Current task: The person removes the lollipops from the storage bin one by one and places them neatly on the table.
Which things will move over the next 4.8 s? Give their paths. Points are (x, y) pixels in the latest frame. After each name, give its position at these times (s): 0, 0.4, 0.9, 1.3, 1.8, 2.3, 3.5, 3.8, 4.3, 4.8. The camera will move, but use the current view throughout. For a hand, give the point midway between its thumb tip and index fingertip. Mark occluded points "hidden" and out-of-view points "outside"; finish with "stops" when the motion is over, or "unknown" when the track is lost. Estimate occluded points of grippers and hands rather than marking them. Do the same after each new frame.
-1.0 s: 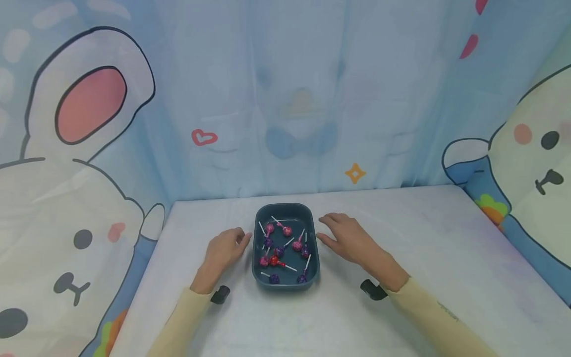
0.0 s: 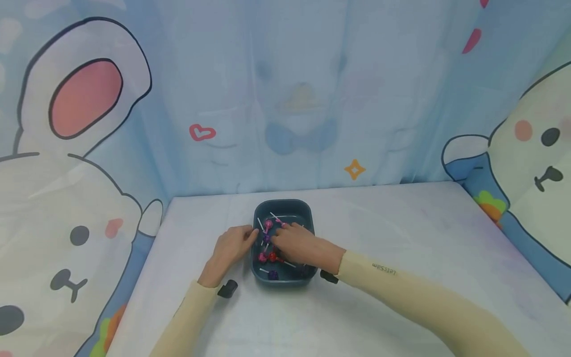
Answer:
purple lollipop: hidden hidden hidden hidden (280, 228) (294, 211) (338, 237) (338, 241) stops
right hand: (293, 245) (290, 244) (290, 244) (294, 239) (296, 226) (311, 214) (353, 236) (354, 239) (348, 225) (339, 212)

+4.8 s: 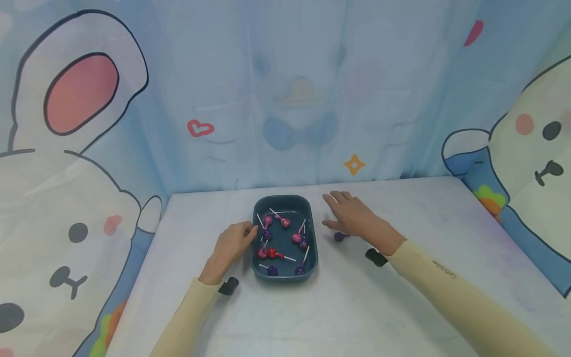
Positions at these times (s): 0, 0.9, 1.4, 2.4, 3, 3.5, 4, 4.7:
red lollipop: (274, 254) (274, 254) (274, 254) hidden (280, 234) (288, 218) (302, 214) (331, 220)
right hand: (339, 208) (305, 229) (289, 247) (288, 244) (295, 231) (305, 220) (320, 217) (346, 222)

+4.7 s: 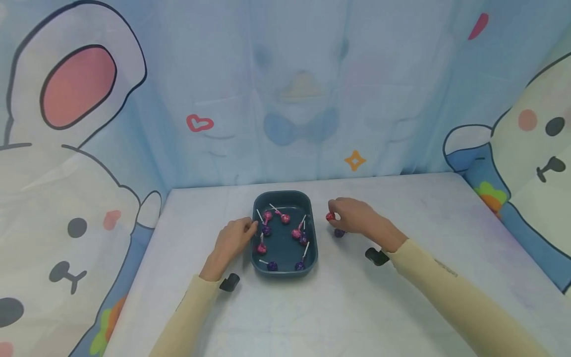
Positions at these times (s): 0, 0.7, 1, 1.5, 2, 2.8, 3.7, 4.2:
red lollipop: (331, 216) (348, 221) (347, 220) hidden hidden (348, 221) stops
right hand: (346, 218) (362, 222) (361, 218) (346, 207) (326, 208) (301, 230) (288, 261) (287, 261)

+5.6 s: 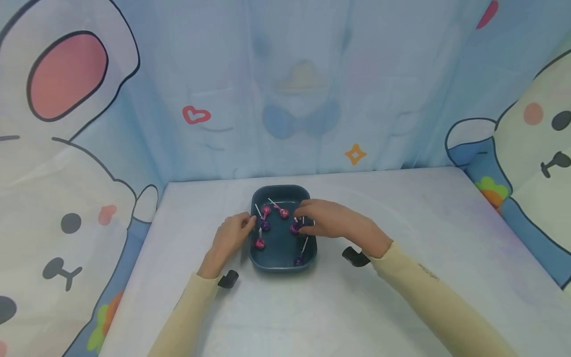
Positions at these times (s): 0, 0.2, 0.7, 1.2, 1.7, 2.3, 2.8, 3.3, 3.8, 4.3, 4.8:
purple lollipop: (296, 226) (306, 221) (331, 214) stops
right hand: (313, 225) (324, 221) (345, 217) (348, 216) (350, 218) (348, 216) (339, 199) (319, 200) (299, 212) (286, 222) (284, 224)

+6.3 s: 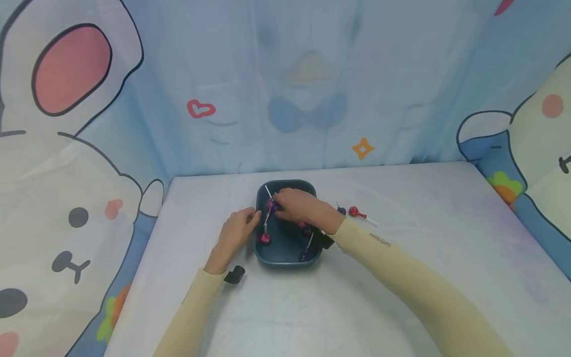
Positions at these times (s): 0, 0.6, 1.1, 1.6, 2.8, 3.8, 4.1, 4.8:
purple lollipop: (276, 206) (286, 200) (301, 198) (327, 194) (358, 196) (368, 210) (368, 210) hidden
right hand: (291, 207) (303, 204) (317, 202) (342, 199) (372, 200) (379, 202) (373, 194) (345, 191)

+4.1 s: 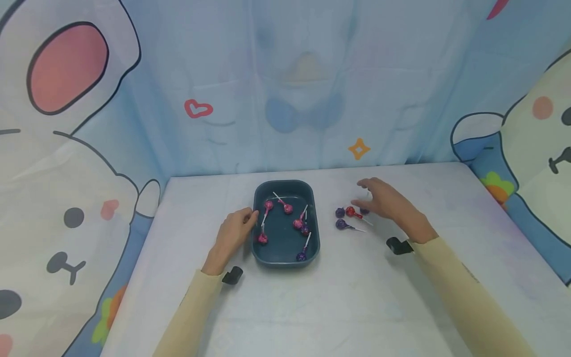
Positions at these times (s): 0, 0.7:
right hand: (369, 194) (341, 191)

